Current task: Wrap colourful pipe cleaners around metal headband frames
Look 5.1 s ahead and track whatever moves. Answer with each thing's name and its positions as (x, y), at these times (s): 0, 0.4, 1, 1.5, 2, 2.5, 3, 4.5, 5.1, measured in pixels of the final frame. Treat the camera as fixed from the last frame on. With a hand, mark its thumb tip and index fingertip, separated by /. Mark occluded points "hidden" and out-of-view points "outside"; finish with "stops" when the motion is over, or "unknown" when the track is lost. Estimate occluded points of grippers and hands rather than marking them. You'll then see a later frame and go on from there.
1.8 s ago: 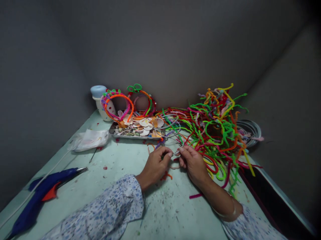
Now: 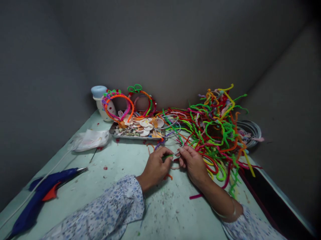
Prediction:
thin metal headband frame with green piece: (173, 145) (173, 145) (173, 145) (172, 145) (175, 141) (174, 139) (175, 139) (183, 141) (180, 139)
left hand: (170, 157)/(174, 156) (170, 156)/(175, 155) (169, 150)/(172, 157) (174, 153)/(173, 160) (167, 147)/(172, 151) (168, 152)/(170, 150) (169, 152)/(171, 154) (171, 150)/(169, 150) (169, 148)/(167, 147)
right hand: (180, 148)/(178, 155) (181, 147)/(178, 154) (179, 149)/(179, 155) (180, 149)/(179, 155) (182, 147)/(180, 153) (186, 143)/(185, 149) (179, 148)/(176, 150) (192, 150)/(188, 151) (191, 146)/(185, 150)

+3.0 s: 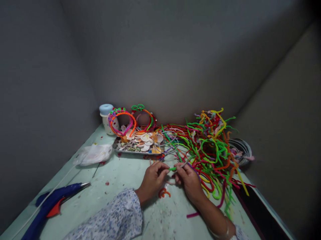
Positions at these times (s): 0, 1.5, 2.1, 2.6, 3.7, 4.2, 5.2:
thin metal headband frame with green piece: (173, 157) (180, 159) (178, 157) (176, 159) (170, 163) (160, 155) (168, 160)
left hand: (168, 170)/(169, 171) (170, 168)/(168, 168) (168, 165)/(166, 164) (164, 164)/(161, 160) (177, 181)/(174, 182) (169, 167)/(166, 173) (176, 175)/(173, 180)
right hand: (177, 165)/(175, 167) (189, 168)/(185, 169) (188, 164)/(182, 167) (187, 165)/(182, 168) (181, 171)/(177, 176) (194, 160)/(193, 161) (171, 154)/(167, 148)

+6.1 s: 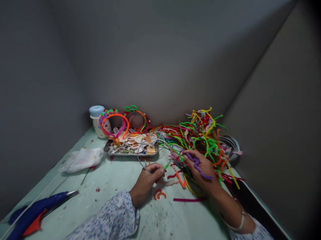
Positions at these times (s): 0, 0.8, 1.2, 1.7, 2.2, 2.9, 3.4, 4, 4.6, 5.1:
thin metal headband frame with green piece: (154, 155) (156, 155) (159, 157) (156, 157) (158, 155) (161, 158) (156, 154) (162, 158) (159, 157) (164, 154)
purple pipe cleaner: (197, 166) (176, 157) (177, 156) (174, 158) (182, 152) (181, 154) (181, 153) (184, 162) (187, 165) (186, 165)
left hand: (165, 169)/(164, 174) (166, 169)/(166, 173) (167, 172)/(165, 178) (165, 171)/(162, 173) (166, 172)/(162, 176) (166, 174)/(162, 176) (163, 170)/(160, 171) (167, 175)/(164, 177) (167, 171)/(164, 175) (166, 169)/(165, 171)
right hand: (186, 156)/(184, 153) (176, 161)/(174, 153) (177, 160)/(175, 151) (176, 165)/(171, 155) (178, 162)/(178, 153) (180, 159)/(180, 151) (179, 164)/(179, 161) (173, 162)/(171, 160) (174, 165)/(174, 166) (176, 163)/(177, 165)

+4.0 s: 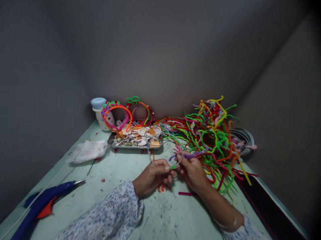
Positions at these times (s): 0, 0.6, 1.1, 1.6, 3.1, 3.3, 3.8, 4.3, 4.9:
purple pipe cleaner: (190, 155) (193, 159) (191, 159) (193, 161) (211, 174) (211, 173) (209, 170) (205, 167) (206, 168)
left hand: (171, 169)/(168, 171) (171, 165)/(168, 169) (170, 162)/(169, 165) (171, 166)/(172, 161) (165, 162)/(169, 158) (165, 162)/(168, 160) (165, 163)/(169, 161) (166, 164)/(169, 165) (168, 165)/(171, 166)
right hand: (177, 155)/(175, 154) (178, 159)/(179, 159) (181, 157)/(182, 158) (182, 158)/(181, 160) (176, 166)/(175, 164) (174, 167)/(174, 165) (175, 166)/(175, 165) (174, 165)/(174, 167) (175, 165)/(175, 169)

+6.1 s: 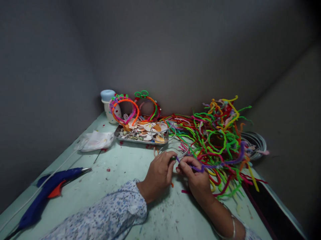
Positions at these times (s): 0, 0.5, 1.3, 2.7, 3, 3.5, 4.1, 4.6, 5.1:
thin metal headband frame with green piece: (176, 155) (175, 153) (178, 154) (183, 163) (185, 163) (189, 168) (176, 149) (173, 148) (172, 150)
purple pipe cleaner: (215, 167) (214, 166) (211, 165) (205, 160) (199, 158) (192, 158) (177, 150) (176, 148) (184, 143)
left hand: (174, 162)/(178, 157) (173, 162)/(177, 159) (173, 158)/(175, 160) (179, 164)/(179, 169) (181, 165)/(181, 171) (188, 170)/(184, 175) (174, 161)/(174, 164) (176, 169)/(178, 172) (175, 166)/(176, 169)
right hand: (181, 161)/(181, 165) (180, 162)/(180, 165) (179, 160)/(178, 164) (181, 163)/(183, 154) (180, 158)/(179, 156) (181, 160)/(177, 156) (185, 163)/(185, 161) (179, 160)/(176, 154) (181, 165)/(181, 149)

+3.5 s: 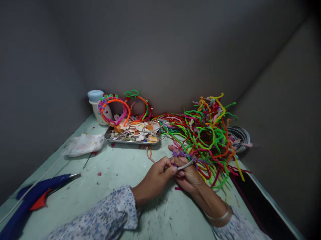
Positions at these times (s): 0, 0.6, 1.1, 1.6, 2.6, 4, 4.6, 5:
thin metal headband frame with green piece: (181, 165) (168, 148) (164, 147) (164, 148) (165, 147) (163, 146) (165, 146) (170, 148)
purple pipe cleaner: (183, 155) (169, 148) (167, 146) (174, 141) (174, 132) (205, 174) (194, 154) (189, 147)
left hand: (179, 167)/(176, 173) (166, 160)/(166, 163) (168, 167)/(170, 170) (167, 164)/(169, 167) (166, 162)/(169, 164) (165, 157)/(168, 159) (165, 157)/(167, 161) (167, 158)/(168, 163)
right hand: (173, 158)/(169, 154) (176, 160)/(176, 158) (170, 158)/(168, 152) (172, 163)/(172, 148) (171, 159)/(168, 157) (174, 166)/(168, 161) (173, 159)/(171, 160) (173, 158)/(172, 162)

